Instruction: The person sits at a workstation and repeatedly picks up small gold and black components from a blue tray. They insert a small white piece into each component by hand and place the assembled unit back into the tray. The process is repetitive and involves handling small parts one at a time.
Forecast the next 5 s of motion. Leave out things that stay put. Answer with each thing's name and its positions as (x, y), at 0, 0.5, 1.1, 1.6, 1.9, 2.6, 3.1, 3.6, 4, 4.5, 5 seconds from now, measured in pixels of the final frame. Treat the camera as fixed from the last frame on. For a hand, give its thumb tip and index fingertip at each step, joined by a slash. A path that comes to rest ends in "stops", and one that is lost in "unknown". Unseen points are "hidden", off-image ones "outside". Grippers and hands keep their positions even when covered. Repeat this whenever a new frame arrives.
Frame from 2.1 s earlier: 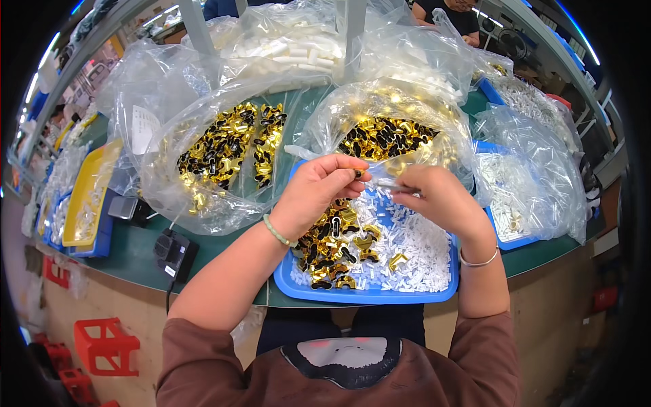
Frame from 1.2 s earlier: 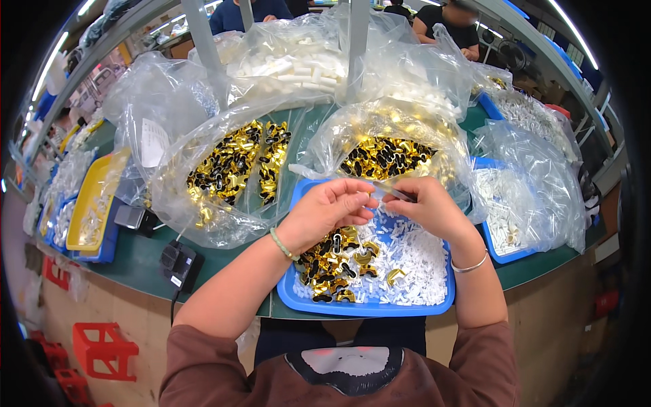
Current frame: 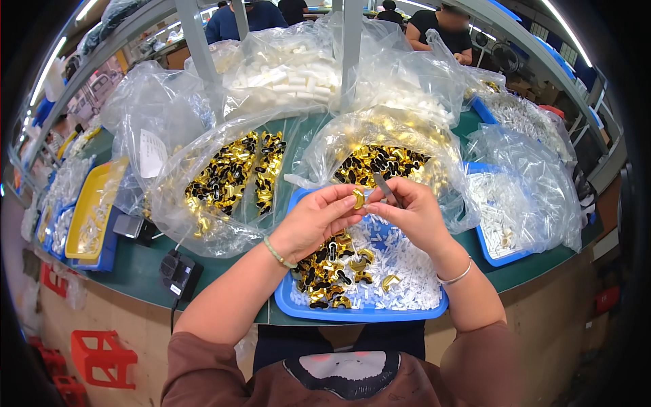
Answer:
metal tweezers: (387, 190) (391, 184) (386, 190) (392, 193) (393, 194) (389, 194) (386, 217) (377, 239) (376, 240) (380, 218) (384, 202)
gold and black component: (359, 199) (361, 203) (361, 207) (366, 214) (366, 215) (349, 189) hidden hidden hidden hidden hidden
gold and black component: hidden hidden hidden hidden hidden hidden hidden hidden (333, 231) (347, 211) (356, 209)
left hand: (350, 197)/(363, 189) (360, 212)/(361, 197) (360, 215)/(363, 200) (362, 222)/(367, 212) (361, 221)/(367, 210) (353, 200)/(354, 186) (270, 154)/(295, 155) (342, 238)/(346, 224) (336, 238)/(339, 227) (347, 220)/(356, 208) (349, 204)/(359, 196)
right hand: (371, 208)/(372, 201) (376, 206)/(375, 198) (376, 213)/(373, 206) (377, 217)/(376, 214) (376, 217)/(374, 213) (371, 205)/(371, 206) (386, 231)/(387, 218) (380, 252)/(380, 239) (382, 256)/(382, 244) (378, 232)/(377, 225) (378, 216)/(379, 214)

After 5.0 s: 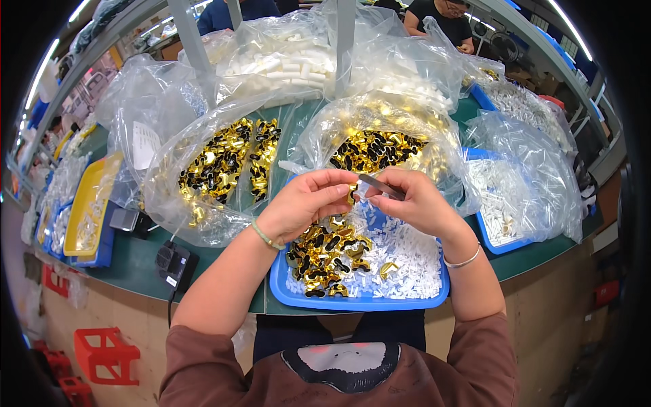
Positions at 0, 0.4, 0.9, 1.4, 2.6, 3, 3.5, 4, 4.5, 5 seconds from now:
metal tweezers: (381, 186) (383, 184) (382, 178) (372, 188) (376, 190) (375, 193) (370, 201) (373, 197) (384, 185) (374, 209)
gold and black component: (352, 193) (355, 196) (351, 189) (351, 192) (356, 193) (352, 195) (354, 198) (353, 198) (339, 188) (340, 184)
right hand: (375, 200)/(376, 198) (376, 196)/(375, 192) (372, 194)/(370, 189) (364, 194)/(359, 182) (363, 197)/(364, 181) (367, 200)/(357, 183) (364, 209)/(361, 196) (363, 205)/(362, 192) (373, 197)/(374, 184) (379, 221)/(378, 210)

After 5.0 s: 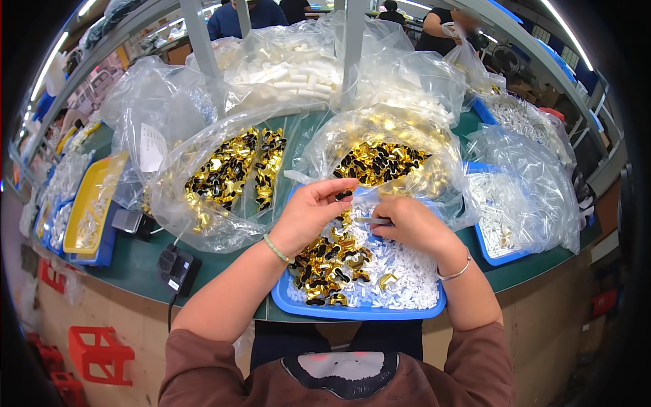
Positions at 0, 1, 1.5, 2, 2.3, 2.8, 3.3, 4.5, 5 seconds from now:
metal tweezers: (374, 221) (377, 205) (386, 181) (385, 181) (384, 181) (388, 184) (388, 195) (375, 215) (379, 201)
gold and black component: (343, 195) (351, 197) (358, 197) (361, 201) (361, 202) (360, 204) hidden hidden hidden
left hand: (351, 204)/(354, 185) (350, 197)/(356, 186) (356, 206)/(360, 188) (359, 210)/(364, 195) (359, 209)/(364, 195) (360, 212)/(362, 197) (291, 151)/(313, 155) (349, 196)/(356, 185) (350, 197)/(355, 188)
right hand: (379, 233)/(378, 222) (378, 218)/(374, 210) (375, 199)/(371, 197) (377, 199)/(373, 201) (377, 199)/(373, 201) (375, 201)/(371, 199) (377, 205)/(379, 204) (385, 223)/(387, 218) (379, 215)/(382, 211)

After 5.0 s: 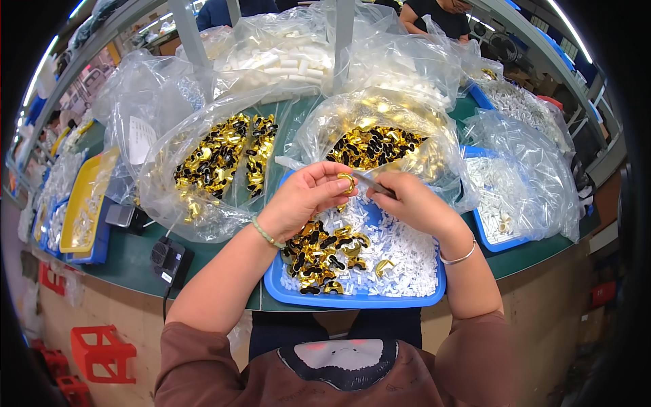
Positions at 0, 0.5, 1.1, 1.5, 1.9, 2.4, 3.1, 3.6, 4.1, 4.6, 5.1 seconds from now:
metal tweezers: (374, 185) (378, 170) (383, 186) (382, 182) (381, 178) (367, 197) (361, 209) (376, 178) (377, 176) (374, 178) (368, 187)
gold and black component: (347, 183) (353, 189) (353, 186) (348, 183) (344, 173) (336, 162) (337, 165) (350, 183) (354, 192) (349, 184) (348, 187)
left hand: (344, 181)/(350, 172) (351, 187)/(354, 178) (347, 184)/(352, 177) (343, 180)/(347, 172) (346, 177)/(350, 160) (327, 161)/(333, 149) (328, 162)/(335, 152) (340, 176)/(352, 167) (351, 191)/(362, 180) (340, 177)/(353, 172) (342, 179)/(356, 174)
right hand: (375, 200)/(378, 195) (367, 186)/(364, 181) (369, 186)/(364, 178) (365, 187)/(358, 178) (375, 193)/(366, 180) (371, 209)/(368, 199) (364, 219)/(362, 208) (369, 192)/(365, 188) (371, 185)/(369, 182) (366, 189)/(364, 169) (357, 192)/(362, 173)

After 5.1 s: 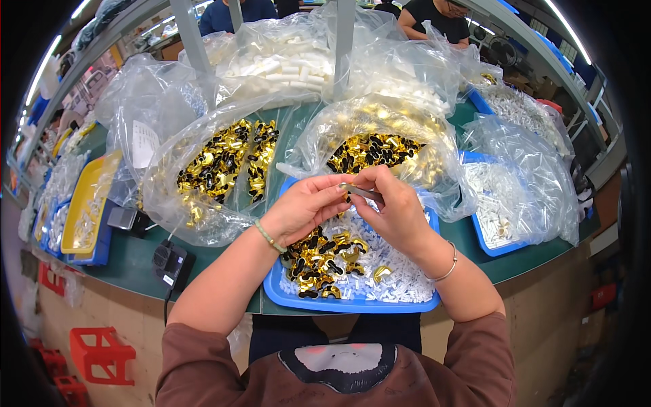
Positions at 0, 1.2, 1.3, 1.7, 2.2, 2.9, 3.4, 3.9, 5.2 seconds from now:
metal tweezers: (366, 193) (369, 192) (368, 196) (363, 199) (360, 209) (359, 206) (359, 210) (364, 204) (386, 195)
left hand: (341, 186)/(355, 180) (342, 188)/(354, 184) (341, 188)/(356, 183) (345, 200)/(358, 190) (350, 208)/(360, 199) (349, 202)/(362, 194) (342, 201)/(358, 194) (344, 198)/(361, 188) (333, 186)/(348, 175)
right hand: (356, 198)/(360, 179) (363, 200)/(358, 184) (363, 202)/(356, 186) (362, 205)/(358, 192) (361, 215)/(357, 202) (358, 214)/(354, 199) (356, 217)/(352, 200) (358, 212)/(354, 195) (358, 196)/(357, 186)

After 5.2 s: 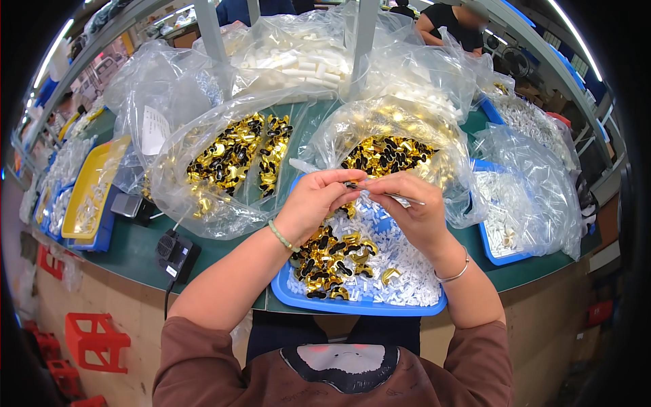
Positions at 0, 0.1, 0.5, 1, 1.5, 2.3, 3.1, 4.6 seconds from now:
metal tweezers: (401, 197) (399, 200) (394, 209) (419, 184) (382, 207) (376, 209) (394, 179) (390, 182)
gold and black component: hidden hidden hidden hidden hidden (350, 218) (366, 201) (360, 183)
left hand: (346, 185)/(361, 175) (346, 186)/(361, 175) (350, 186)/(364, 176) (342, 180)/(355, 175) (228, 133)/(248, 120) (351, 227)/(356, 212) (363, 208)/(367, 191) (359, 190)/(359, 170)
right hand: (372, 197)/(373, 186) (371, 199)/(371, 188) (370, 201)/(369, 194) (398, 182)/(398, 177) (386, 216)/(384, 209) (378, 226)/(377, 215) (383, 196)/(383, 193) (381, 192)/(374, 180)

